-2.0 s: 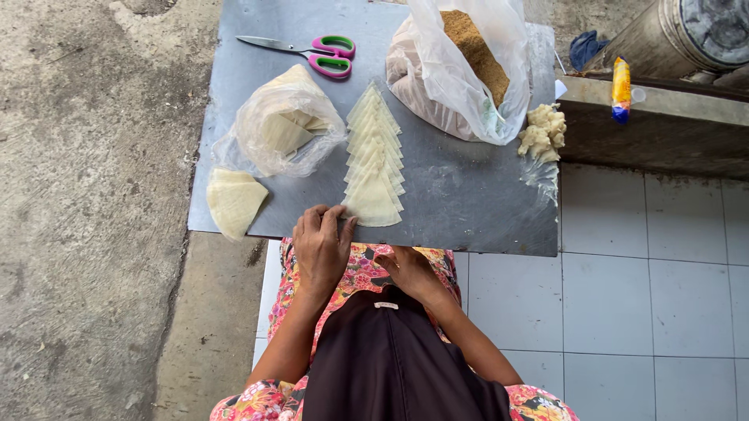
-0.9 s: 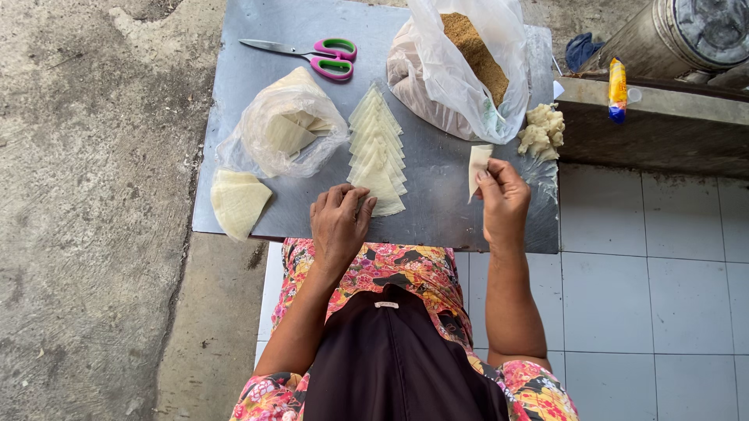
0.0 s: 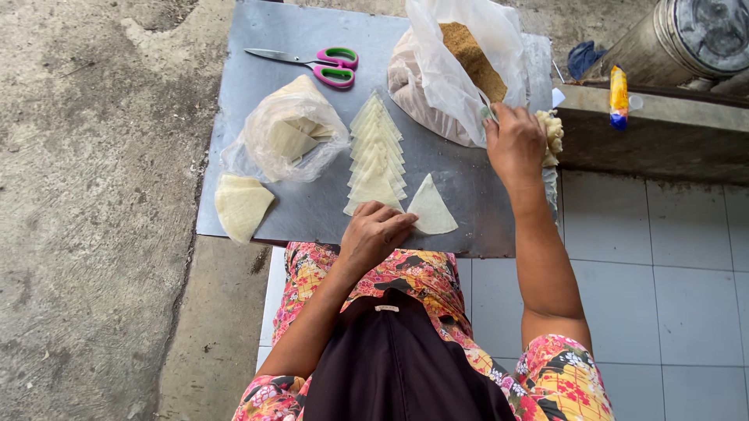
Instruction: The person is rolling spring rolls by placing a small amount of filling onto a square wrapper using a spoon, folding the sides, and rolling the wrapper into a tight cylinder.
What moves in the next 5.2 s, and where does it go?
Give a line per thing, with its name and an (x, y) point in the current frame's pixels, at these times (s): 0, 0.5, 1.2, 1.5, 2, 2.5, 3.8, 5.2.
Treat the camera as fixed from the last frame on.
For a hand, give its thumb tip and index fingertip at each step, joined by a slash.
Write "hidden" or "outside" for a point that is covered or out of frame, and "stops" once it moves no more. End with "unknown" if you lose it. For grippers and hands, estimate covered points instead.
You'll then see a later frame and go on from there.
white plastic spoon: (488, 108) (491, 103) (494, 97) (500, 98) (507, 126) (440, 209) (501, 93) (487, 96)
right hand: (488, 120)/(496, 105) (503, 112)/(505, 106) (511, 103)/(515, 101) (520, 105)/(518, 104) (533, 139)/(528, 136) (465, 219)/(463, 214) (519, 100)/(521, 97) (446, 221)/(441, 212)

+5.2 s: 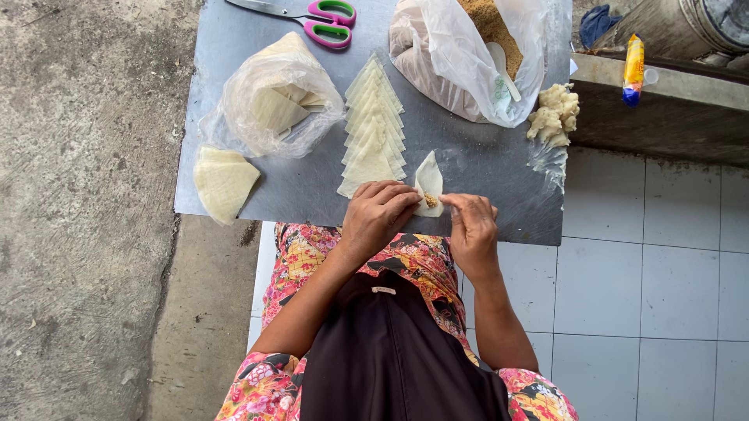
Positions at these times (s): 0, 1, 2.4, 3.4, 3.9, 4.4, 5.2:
triangular spring roll wrapper: (428, 186) (426, 178) (428, 172) stops
left hand: (415, 207)/(416, 196) (418, 217)/(417, 196) (417, 192)/(415, 184) (418, 186)/(414, 181) (421, 175)/(414, 169) (419, 175)/(413, 170) (413, 172)/(411, 168)
right hand: (448, 205)/(443, 197) (430, 215)/(429, 202) (428, 198)/(430, 188) (428, 187)/(429, 179) (427, 180)/(429, 170) (427, 180)/(431, 169) (433, 175)/(435, 169)

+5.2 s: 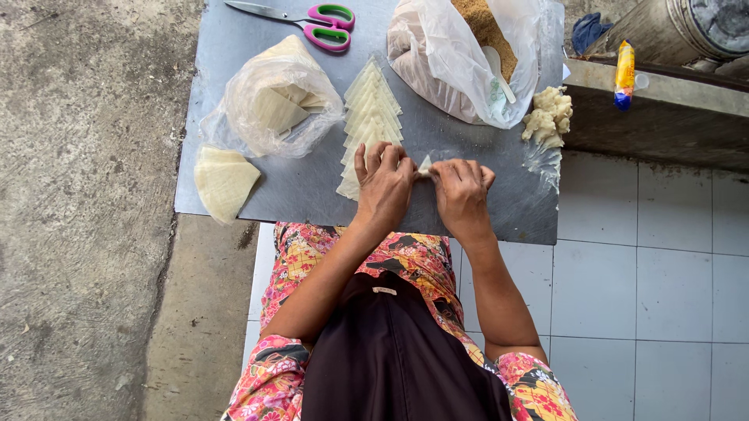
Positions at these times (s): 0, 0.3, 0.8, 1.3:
left hand: (412, 174)/(410, 170) (414, 175)/(412, 171) (365, 167)/(364, 164) (349, 172)/(346, 166)
right hand: (432, 177)/(433, 170) (439, 189)/(434, 168) (455, 167)/(436, 141) (427, 189)/(430, 181)

